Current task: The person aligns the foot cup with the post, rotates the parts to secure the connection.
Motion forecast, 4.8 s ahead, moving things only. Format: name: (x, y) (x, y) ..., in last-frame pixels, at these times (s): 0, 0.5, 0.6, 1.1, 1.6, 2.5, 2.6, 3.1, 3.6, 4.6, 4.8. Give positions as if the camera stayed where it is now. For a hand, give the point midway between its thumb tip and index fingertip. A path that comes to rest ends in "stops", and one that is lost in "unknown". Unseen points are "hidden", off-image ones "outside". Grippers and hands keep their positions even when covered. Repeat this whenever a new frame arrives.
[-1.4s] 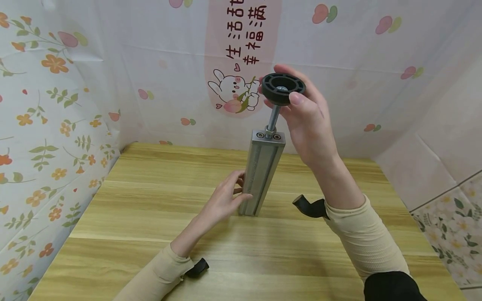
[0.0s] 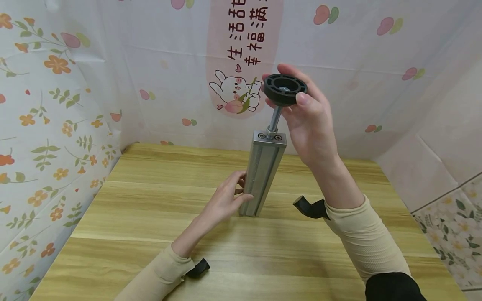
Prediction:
right hand: (289, 80) (288, 83) (289, 84) (289, 82) (288, 83) (284, 81) (283, 81) (282, 85) (278, 107) (271, 142) (268, 146)

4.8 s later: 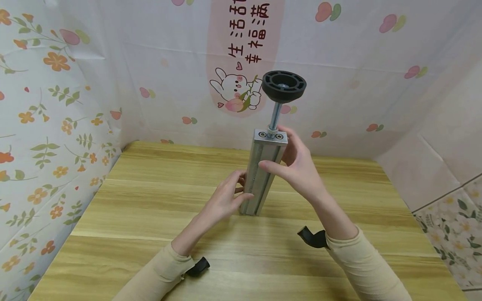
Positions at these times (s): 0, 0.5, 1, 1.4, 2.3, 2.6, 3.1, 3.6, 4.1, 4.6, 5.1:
black foot cup with threaded rod: (283, 89) (283, 88) (283, 87) (283, 86) (308, 81) (326, 82) (347, 98) (357, 117) (359, 131) (358, 142) (356, 147)
right hand: (269, 145) (267, 150) (266, 150) (266, 149) (271, 145) (275, 146) (282, 151) (285, 159) (288, 166) (289, 169) (287, 172)

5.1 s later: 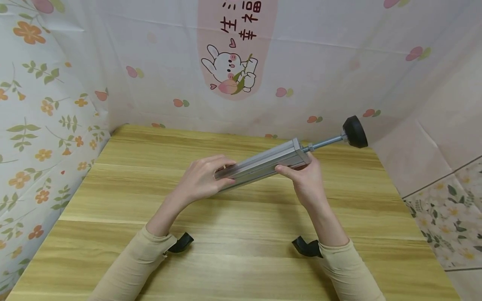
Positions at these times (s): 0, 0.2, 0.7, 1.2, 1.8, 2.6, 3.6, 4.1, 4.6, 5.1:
left hand: (239, 175) (239, 176) (238, 176) (237, 175) (240, 172) (258, 169) (274, 169) (276, 166) (274, 163) (272, 163)

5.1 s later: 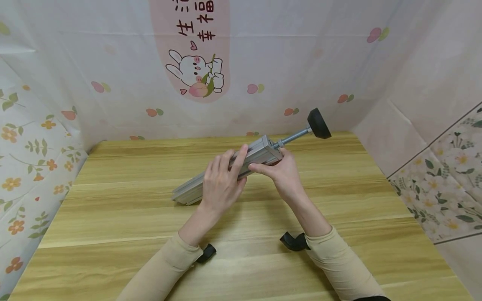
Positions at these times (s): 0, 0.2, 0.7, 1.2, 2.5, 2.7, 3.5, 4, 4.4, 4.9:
silver aluminum profile post: (227, 172) (227, 172) (226, 172) (221, 171) (212, 170) (213, 170) (210, 174) (209, 177) (210, 180) (212, 183)
black foot cup with threaded rod: (318, 125) (318, 125) (316, 124) (315, 122) (305, 124) (304, 127) (303, 140) (301, 149) (302, 156) (302, 163)
left hand: (246, 161) (246, 161) (245, 160) (241, 158) (236, 156) (236, 156) (238, 160) (237, 165) (239, 169) (242, 174)
right hand: (256, 158) (255, 158) (255, 157) (257, 156) (304, 124) (304, 126) (304, 134) (302, 143) (301, 151) (301, 159)

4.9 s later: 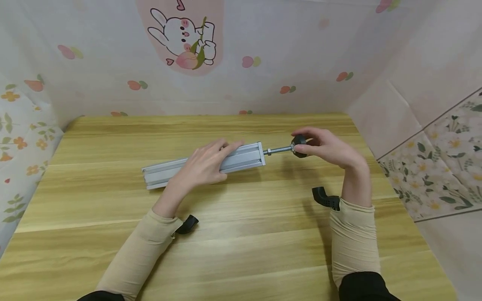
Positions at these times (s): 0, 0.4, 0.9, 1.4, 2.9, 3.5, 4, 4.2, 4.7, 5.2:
black foot cup with threaded rod: (298, 146) (299, 151) (299, 154) (297, 158) (295, 164) stops
left hand: (235, 158) (235, 160) (237, 163) stops
right hand: (297, 142) (295, 147) (295, 151) (296, 154) (296, 165) stops

